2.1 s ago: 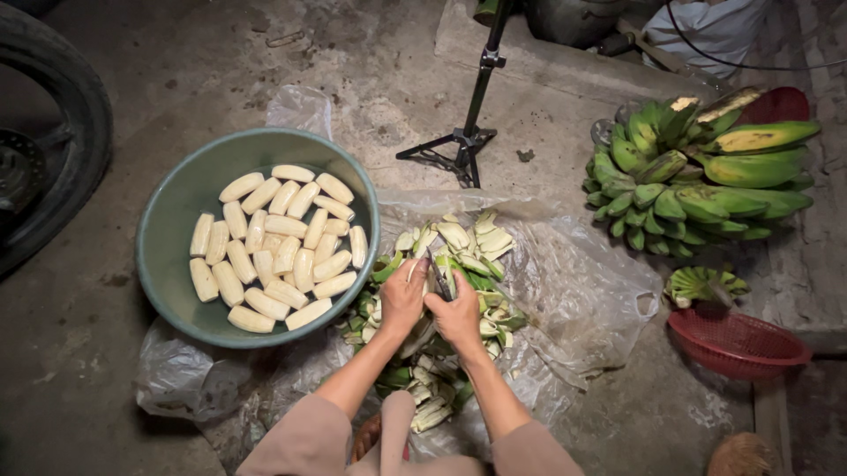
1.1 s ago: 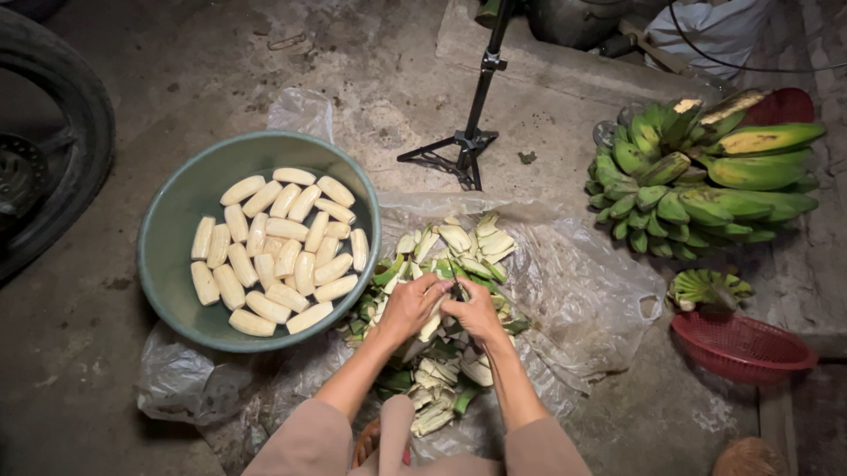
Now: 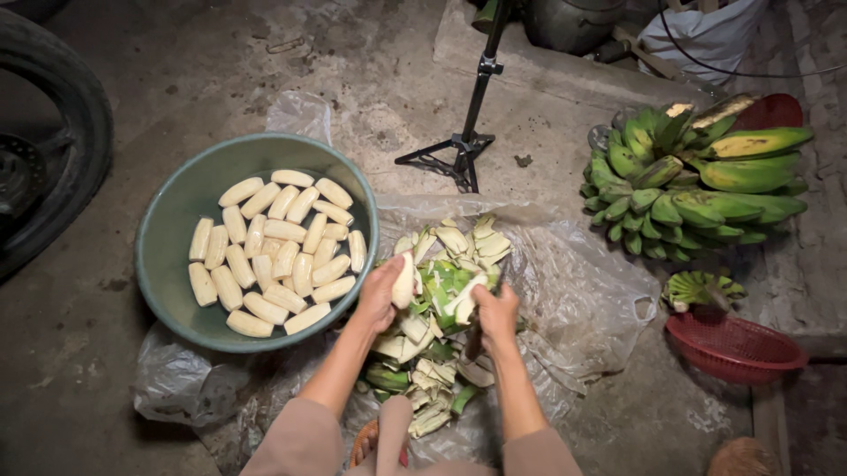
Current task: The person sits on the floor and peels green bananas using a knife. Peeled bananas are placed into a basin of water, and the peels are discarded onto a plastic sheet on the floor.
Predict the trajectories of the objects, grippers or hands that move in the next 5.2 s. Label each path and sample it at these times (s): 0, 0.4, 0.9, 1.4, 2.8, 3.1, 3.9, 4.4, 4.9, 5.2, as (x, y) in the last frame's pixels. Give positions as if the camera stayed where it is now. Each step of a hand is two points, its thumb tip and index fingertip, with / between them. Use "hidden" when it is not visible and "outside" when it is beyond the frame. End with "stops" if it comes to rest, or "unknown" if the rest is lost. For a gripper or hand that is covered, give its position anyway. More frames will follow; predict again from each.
dark-bladed knife with wooden handle: (482, 315) (455, 288) (441, 297) (446, 301) (428, 309) (431, 306) (450, 302) (460, 298) (426, 315) (425, 316)
banana: (404, 280) (408, 284) (413, 295) (414, 302) (406, 284) (408, 286) (408, 297) (413, 289) stops
green banana peel: (466, 297) (445, 311) hidden hidden hidden hidden hidden hidden hidden hidden
left hand: (400, 258)/(416, 256) (396, 259)/(423, 260) (407, 272)/(423, 268) (412, 274)/(424, 279) (403, 261)/(417, 272) (407, 264)/(418, 273) (411, 268)/(423, 277) (410, 265)/(425, 275) (401, 263)/(416, 271) (405, 267)/(417, 273)
right hand: (471, 289)/(474, 274) (452, 282)/(458, 261) (434, 298)/(445, 271) (443, 305)/(452, 279) (425, 312)/(433, 292) (430, 309)/(437, 292) (440, 301)/(448, 289) (456, 292)/(460, 290) (423, 322)/(433, 305) (423, 324)/(435, 304)

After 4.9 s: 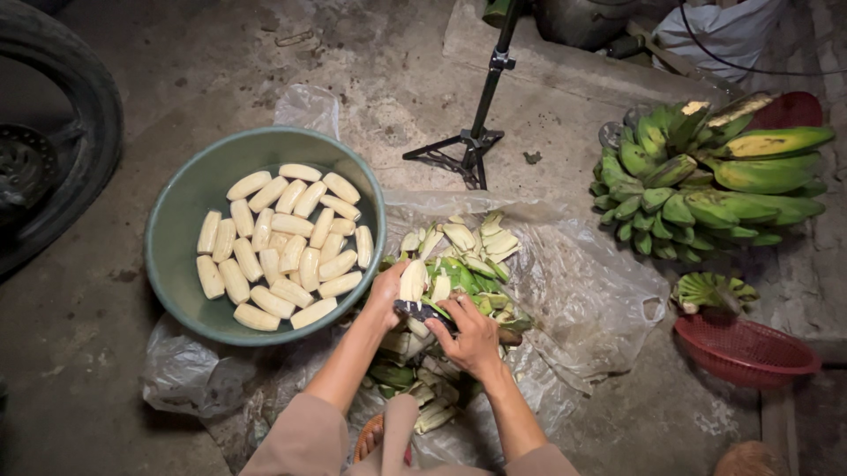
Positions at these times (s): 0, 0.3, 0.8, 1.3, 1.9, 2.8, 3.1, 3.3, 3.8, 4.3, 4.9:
dark-bladed knife with wooden handle: (431, 313) (431, 313) (456, 304) (437, 312) (456, 305) (472, 294) (472, 296) (467, 294) (480, 311) (486, 326) (522, 323)
banana: (413, 283) (415, 286) (412, 285) (415, 287) (418, 295) (415, 284) (413, 281) (408, 281) (295, 221) stops
left hand: (407, 260)/(421, 268) (411, 264)/(423, 270) (410, 263)/(422, 273) (415, 266)/(425, 275) (422, 269)/(431, 279) (401, 251)/(431, 266) (406, 253)/(434, 262) (399, 252)/(425, 259) (419, 272)/(411, 248) (459, 304)/(465, 289) (447, 292)/(447, 280)
right hand: (428, 320)/(439, 303) (428, 322)/(441, 302) (451, 304)/(462, 294) (435, 317)/(446, 301) (450, 303)/(459, 295) (477, 287)/(471, 294) (474, 291)/(468, 285) (469, 291)/(478, 276) (502, 282)/(452, 288) (524, 290)/(460, 298) (555, 289)/(526, 289)

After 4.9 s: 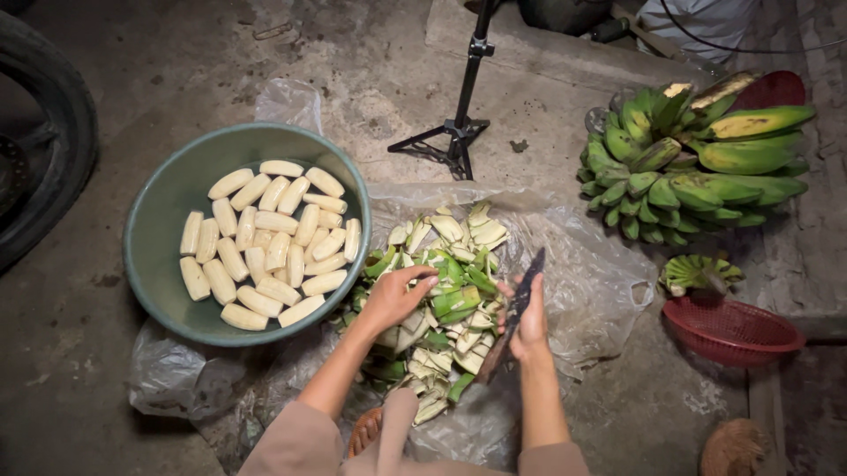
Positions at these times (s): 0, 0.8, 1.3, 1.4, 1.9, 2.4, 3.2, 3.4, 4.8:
dark-bladed knife with wooden handle: (513, 312) (540, 284) stops
batch of peeled bananas: (269, 245) (269, 245) (269, 245) (269, 245) (269, 245) (269, 245) (257, 213) (268, 218) (262, 232)
left hand: (433, 284)/(433, 272) (302, 287)/(286, 286) (309, 298)/(298, 294) (310, 300)/(301, 296) (296, 266)/(284, 260) (226, 224)/(187, 225) (263, 193)/(257, 190) (252, 203)/(230, 184) (264, 227)/(268, 227)
right hand: (542, 277)/(514, 277) (399, 280)/(424, 251) (350, 299)/(367, 266) (353, 299)/(368, 266) (326, 261)/(339, 234) (338, 198)/(356, 201) (296, 180)/(295, 179) (301, 182)/(309, 170) (312, 208)/(313, 215)

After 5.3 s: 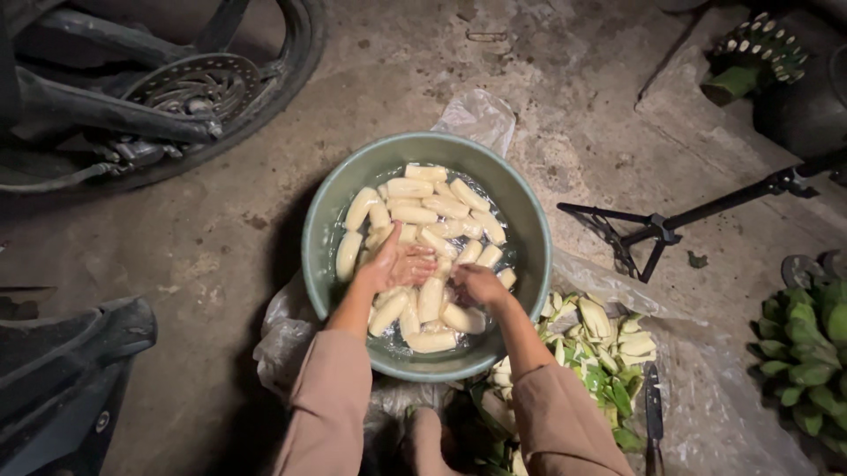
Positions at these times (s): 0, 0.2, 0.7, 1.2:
left hand: (397, 223)/(432, 254) (406, 221)/(442, 244) (450, 286)/(459, 281) (456, 290)/(446, 296)
right hand: (456, 269)/(451, 271) (476, 253)/(473, 256) (496, 303)/(502, 286) (507, 300)/(520, 281)

